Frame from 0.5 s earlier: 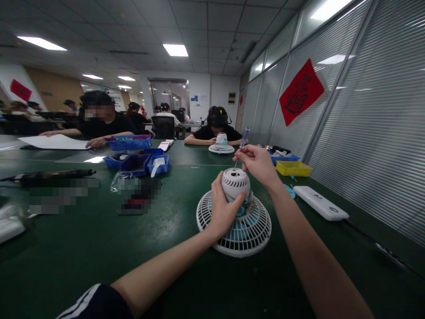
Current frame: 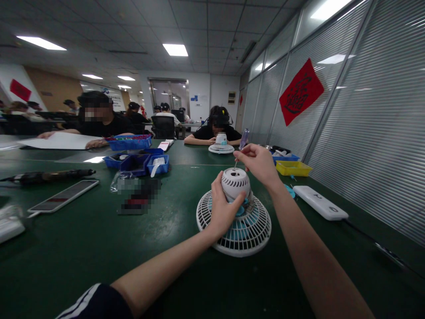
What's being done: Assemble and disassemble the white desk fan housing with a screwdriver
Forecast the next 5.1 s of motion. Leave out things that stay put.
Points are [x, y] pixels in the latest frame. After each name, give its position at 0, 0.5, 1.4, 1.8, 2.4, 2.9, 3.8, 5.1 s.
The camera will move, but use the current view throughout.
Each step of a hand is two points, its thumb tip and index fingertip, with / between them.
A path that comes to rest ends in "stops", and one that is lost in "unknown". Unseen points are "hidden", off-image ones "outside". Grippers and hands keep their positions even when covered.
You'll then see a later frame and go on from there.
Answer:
purple-handled screwdriver: [242, 146] [244, 146] [243, 146] [241, 146] [243, 146] [244, 147] [264, 145] [246, 165]
teal oval plastic cap: [240, 211] [240, 211] [240, 211] [240, 211] [240, 211] [240, 211] [240, 211] [230, 168]
left hand: [241, 193]/[223, 173] [241, 193]/[223, 172] [240, 193]/[223, 172] [241, 193]/[223, 172] [240, 193]/[223, 173] [241, 192]/[223, 171] [231, 193]/[230, 196] [223, 163]/[221, 172]
right hand: [234, 152]/[239, 157] [238, 151]/[238, 157] [237, 151]/[236, 156] [234, 152]/[238, 156] [238, 150]/[235, 156] [239, 152]/[235, 158] [251, 142]/[249, 152] [236, 166]/[231, 166]

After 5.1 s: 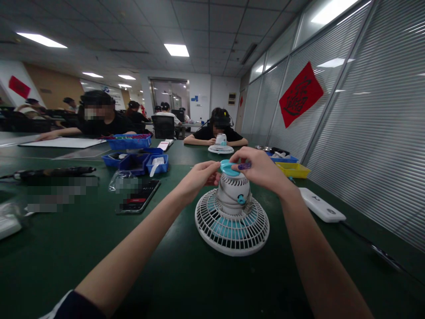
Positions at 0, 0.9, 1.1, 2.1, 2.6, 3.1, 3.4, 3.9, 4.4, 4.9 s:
white desk fan head with teal blades: [233, 214] [233, 214] [233, 214] [234, 214] [234, 214] [232, 214] [232, 214] [233, 212] [237, 155] [237, 155]
purple-handled screwdriver: [245, 166] [244, 168] [244, 168] [245, 167] [250, 165] [263, 156] [243, 188] [251, 257] [244, 187] [250, 197]
teal oval plastic cap: [229, 169] [233, 172] [234, 172] [236, 172] [236, 172] [240, 138] stops
left hand: [222, 163]/[221, 173] [216, 177]/[227, 173] [216, 179]/[226, 174] [219, 183]/[227, 176] [219, 181]/[227, 176] [222, 175]/[228, 167] [222, 184]/[225, 174] [219, 189]/[225, 172] [211, 189]/[211, 181] [210, 194]/[209, 187]
right hand: [236, 167]/[231, 167] [244, 171]/[233, 172] [244, 171]/[234, 172] [239, 170]/[235, 171] [240, 171]/[236, 172] [247, 155]/[249, 160] [231, 181]/[232, 188] [229, 256]/[226, 244] [235, 184]/[235, 183] [243, 192]/[245, 198]

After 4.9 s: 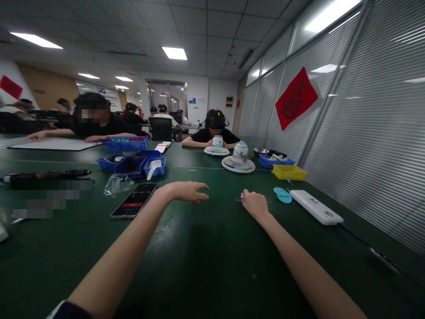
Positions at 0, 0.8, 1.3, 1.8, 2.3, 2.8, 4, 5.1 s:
white desk fan head with teal blades: [217, 147] [217, 147] [217, 147] [217, 147] [217, 147] [217, 147] [217, 147] [221, 176]
left hand: [209, 197]/[208, 191] [202, 198]/[201, 190] [207, 207]/[206, 199] [201, 200]/[198, 192] [202, 204]/[201, 197] [203, 203]/[202, 195] [204, 206]/[204, 202] [206, 179]/[204, 181]
right hand: [242, 195]/[244, 200] [239, 197]/[240, 203] [239, 197]/[241, 202] [239, 198]/[240, 203] [239, 198]/[240, 202] [239, 198]/[240, 203] [234, 201]/[240, 201] [239, 196]/[243, 199]

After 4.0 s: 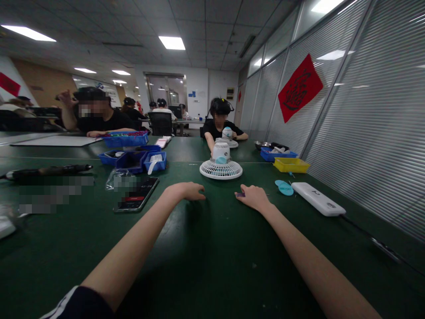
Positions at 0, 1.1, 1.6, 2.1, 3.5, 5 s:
white desk fan head with teal blades: [221, 163] [221, 170] [219, 193] [222, 199] [228, 215] [228, 216]
purple-handled screwdriver: [243, 195] [248, 191] [256, 180] [260, 175] [246, 175] [248, 170]
left hand: [205, 199]/[205, 195] [207, 173]/[204, 175] [195, 180]/[196, 186] [204, 173]/[205, 179] [224, 179]/[220, 180] unknown
right hand: [235, 194]/[241, 194] [241, 189]/[244, 192] [253, 177]/[251, 183] [252, 170]/[248, 172] [232, 172]/[243, 182] [239, 171]/[241, 167]

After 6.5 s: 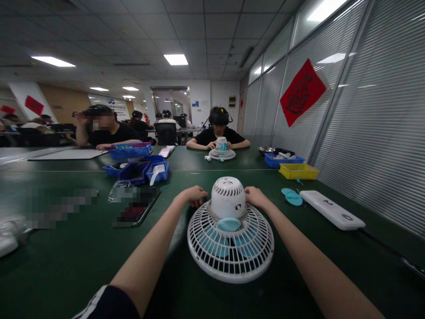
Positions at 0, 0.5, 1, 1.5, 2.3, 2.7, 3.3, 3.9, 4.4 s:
white desk fan head with teal blades: [230, 231] [231, 233] [243, 227] stops
purple-handled screwdriver: hidden hidden hidden [259, 177] [259, 146] [262, 150] [254, 155] stops
left hand: [209, 198]/[207, 198] [213, 203]/[211, 203] [222, 194]/[219, 199] [221, 170]/[226, 172] [249, 196]/[228, 178] [250, 202]/[229, 179] stops
right hand: [242, 196]/[241, 199] [243, 197]/[243, 201] [256, 195]/[255, 196] [255, 176]/[255, 179] [253, 145]/[248, 154] [254, 146]/[253, 160] [246, 156]/[246, 167] stops

